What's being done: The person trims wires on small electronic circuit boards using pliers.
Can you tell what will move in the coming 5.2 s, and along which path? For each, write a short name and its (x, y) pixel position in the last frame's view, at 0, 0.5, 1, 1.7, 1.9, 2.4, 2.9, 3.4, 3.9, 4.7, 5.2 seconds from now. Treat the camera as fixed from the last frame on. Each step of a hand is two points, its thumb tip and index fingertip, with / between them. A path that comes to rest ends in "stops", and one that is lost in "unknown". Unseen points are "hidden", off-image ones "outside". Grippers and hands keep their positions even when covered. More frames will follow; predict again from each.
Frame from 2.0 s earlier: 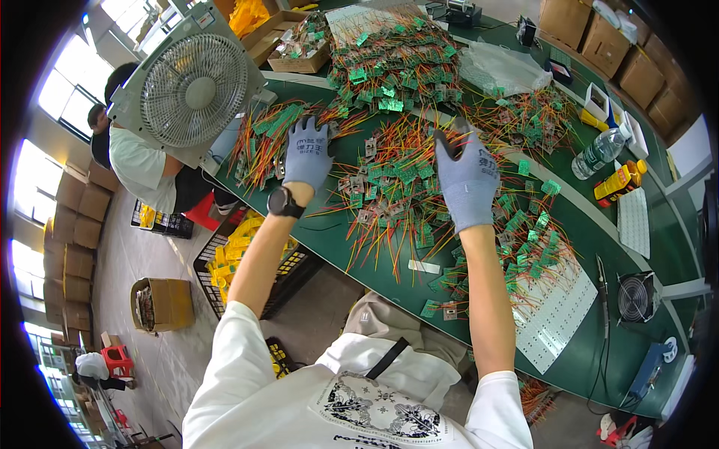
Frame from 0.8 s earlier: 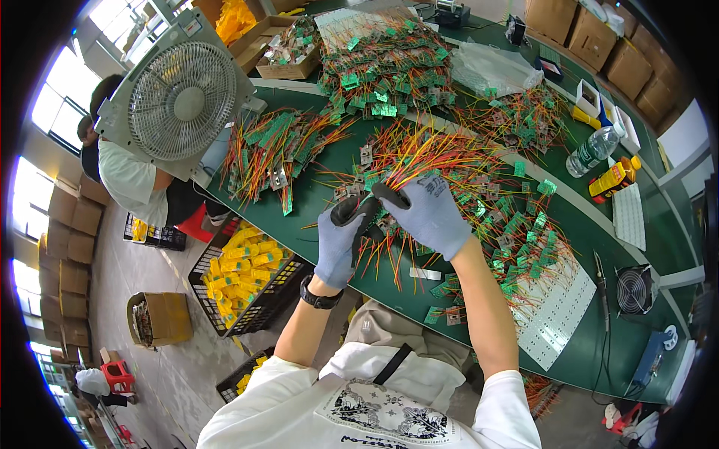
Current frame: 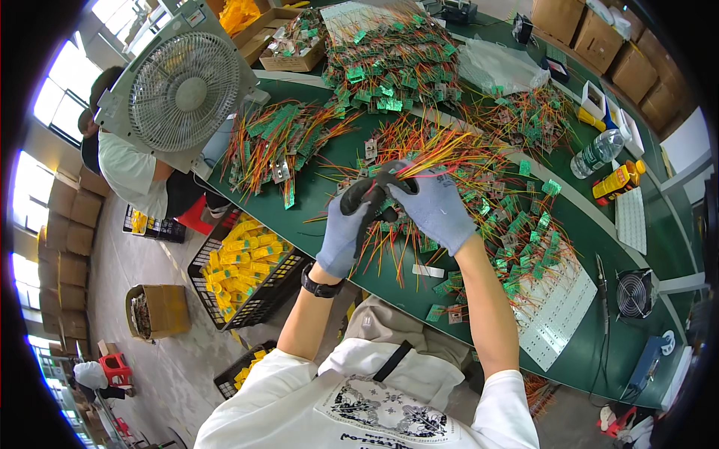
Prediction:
green circuit board strip with wires: (376, 187) (367, 182) (360, 172) hidden hidden hidden hidden hidden hidden hidden hidden
green circuit board strip with wires: hidden hidden hidden hidden (282, 121) (298, 135) (378, 187) (368, 200) (371, 197) (358, 201) (357, 191)
left hand: (377, 198)/(384, 182) (366, 188)/(371, 178) (353, 183)/(365, 177) (324, 150)/(303, 127) (302, 146)/(288, 130) (295, 145)/(291, 132) (362, 204)/(363, 183) (370, 207)/(375, 199) (370, 208)/(376, 203) (361, 216)/(361, 199) (340, 199)/(346, 198)
right hand: (389, 183)/(399, 173) (394, 164)/(425, 146) (384, 190)/(396, 181) (426, 162)/(450, 152) (429, 154)/(440, 172) (407, 176)/(385, 197) (394, 176)/(408, 181) (376, 200)/(385, 181) (383, 181)/(399, 161) (362, 209)/(375, 195) (418, 147)/(452, 136)

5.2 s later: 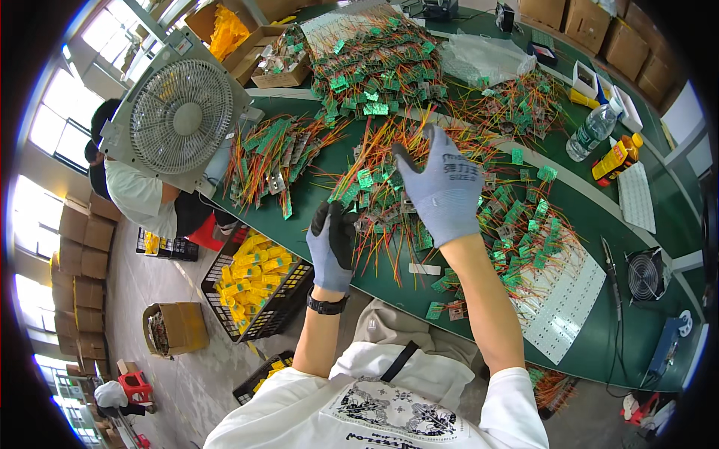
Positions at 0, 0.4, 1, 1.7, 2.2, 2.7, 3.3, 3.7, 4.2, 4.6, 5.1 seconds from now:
green circuit board strip with wires: (267, 136) (267, 136) (270, 135) (266, 100) (335, 173) (339, 205) (353, 207) (349, 212) (339, 206) (347, 205) (349, 205)
left hand: (333, 205)/(339, 203) (346, 212)/(351, 204) (283, 143)/(266, 129) (275, 124)/(276, 114) (313, 188)/(310, 162) (327, 214)/(328, 189) (355, 223)/(355, 203) (351, 218)/(353, 210) (349, 208)/(356, 205) (347, 206)/(356, 202) (354, 209)/(358, 198)
right hand: (398, 147)/(432, 131) (354, 204)/(364, 193) (420, 138)/(440, 123) (374, 186)/(387, 181) (356, 207)/(365, 191) (373, 202)/(380, 182) (362, 204)/(381, 204) (362, 213)/(366, 198) (397, 158)/(426, 127) (359, 206)/(377, 193) (354, 208)/(364, 193)

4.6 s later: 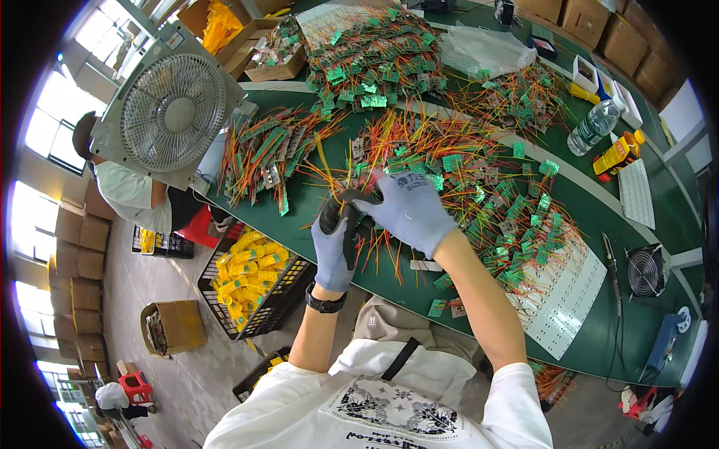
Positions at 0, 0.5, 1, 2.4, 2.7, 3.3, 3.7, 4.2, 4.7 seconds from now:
green circuit board strip with wires: hidden hidden hidden (241, 136) (255, 133) (322, 204) (375, 203) (423, 84) (462, 151)
left hand: (345, 202)/(355, 198) (353, 205)/(357, 193) (340, 207)/(348, 203) (277, 150)/(259, 140) (269, 138)/(262, 129) (322, 227)/(308, 199) (366, 210)/(360, 182) (446, 91)/(440, 74) (453, 129)/(458, 121)
right hand: (358, 202)/(377, 189) (353, 205)/(363, 189) (401, 139)/(425, 117) (373, 169)/(392, 150) (377, 170)/(390, 157) (358, 185)/(359, 172) (387, 179)/(387, 164) (529, 126)/(528, 108) (491, 124)/(482, 136)

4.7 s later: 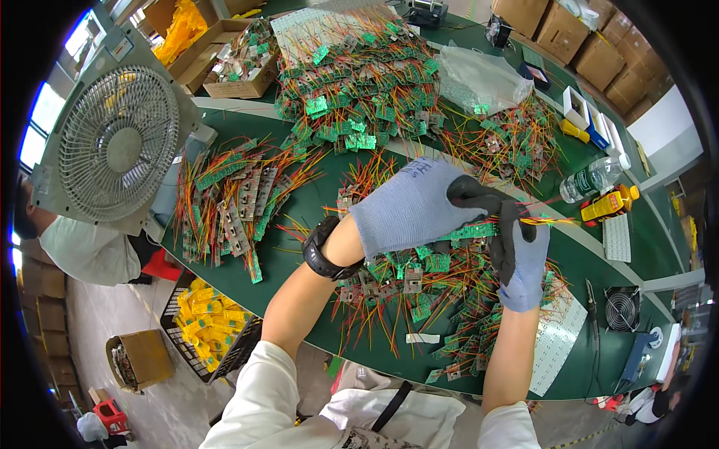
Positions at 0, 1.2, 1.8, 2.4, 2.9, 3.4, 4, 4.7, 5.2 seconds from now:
green circuit board strip with wires: (477, 229) (478, 170) (478, 185) (456, 163) (499, 203) (490, 196) hidden hidden hidden
green circuit board strip with wires: (221, 169) (221, 169) (221, 169) (221, 169) (221, 169) (221, 169) (219, 157) (196, 134) (388, 225)
left hand: (477, 212)/(477, 194) (489, 191)/(477, 176) (490, 198)/(483, 191) (469, 170)/(458, 157) (471, 202)/(489, 188) (472, 186)/(459, 151) (228, 170)/(215, 147) (185, 135)/(180, 126) (360, 212)/(355, 193)
right hand: (511, 197)/(496, 205) (518, 198)/(514, 193) (500, 195)/(494, 195) (486, 203)/(489, 220) (496, 208)/(501, 201) (487, 199)/(489, 211) (482, 211)/(484, 208) (474, 219)/(478, 212) (441, 237)/(439, 211)

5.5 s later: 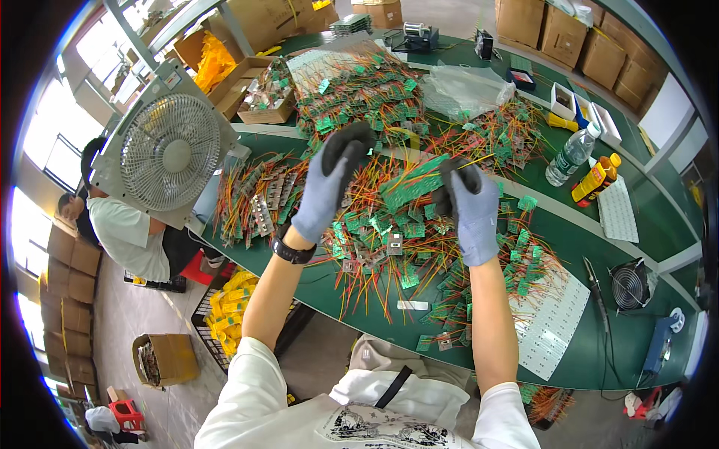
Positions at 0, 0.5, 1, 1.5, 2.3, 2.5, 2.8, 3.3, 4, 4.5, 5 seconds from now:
green circuit board strip with wires: (416, 183) (456, 165) (469, 173) (461, 158) (445, 141) (463, 168) (477, 166) (472, 174) (482, 172) (490, 181) hidden
left hand: (360, 149)/(365, 127) (456, 165)/(460, 151) (474, 179)/(470, 171) (451, 170)/(460, 153) (445, 158)/(446, 141) (456, 179)/(464, 158) (474, 174)/(477, 147) (482, 180)/(478, 142) (484, 185)/(474, 180) (482, 196)/(474, 178) (306, 182)/(290, 162)
right hand: (448, 171)/(441, 171) (485, 168)/(485, 164) (494, 178)/(496, 174) (481, 169)/(488, 155) (473, 171)/(481, 158) (473, 174)/(476, 162) (487, 175)/(488, 165) (497, 178)/(501, 165) (510, 166)/(493, 164) (495, 168)/(497, 166) (472, 167)/(479, 159)

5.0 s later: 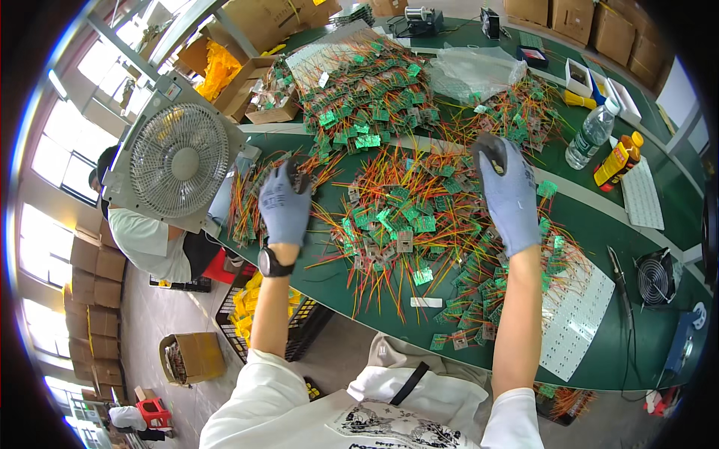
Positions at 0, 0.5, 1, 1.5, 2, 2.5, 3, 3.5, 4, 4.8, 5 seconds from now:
green circuit board strip with wires: hidden (272, 186) (371, 167) (488, 168) (411, 91) (466, 132) (491, 147) (490, 147) (505, 150) hidden hidden
left hand: (310, 178)/(292, 160) (272, 192)/(266, 180) (345, 175)/(352, 152) (487, 177)/(486, 178) (405, 85)/(421, 80) (459, 144)/(461, 115) (476, 147)/(480, 130) (466, 144)/(466, 125) (479, 155)/(485, 131) (328, 180)/(318, 168) (296, 198)/(289, 192)
right hand: (480, 151)/(487, 142) (457, 159)/(465, 160) (425, 176)/(435, 163) (504, 161)/(516, 155) (480, 166)/(485, 143) (497, 167)/(500, 154) (519, 158)/(526, 147) (507, 163)/(507, 168) (526, 156)/(515, 153) (482, 162)/(489, 158) (462, 163)/(467, 157)

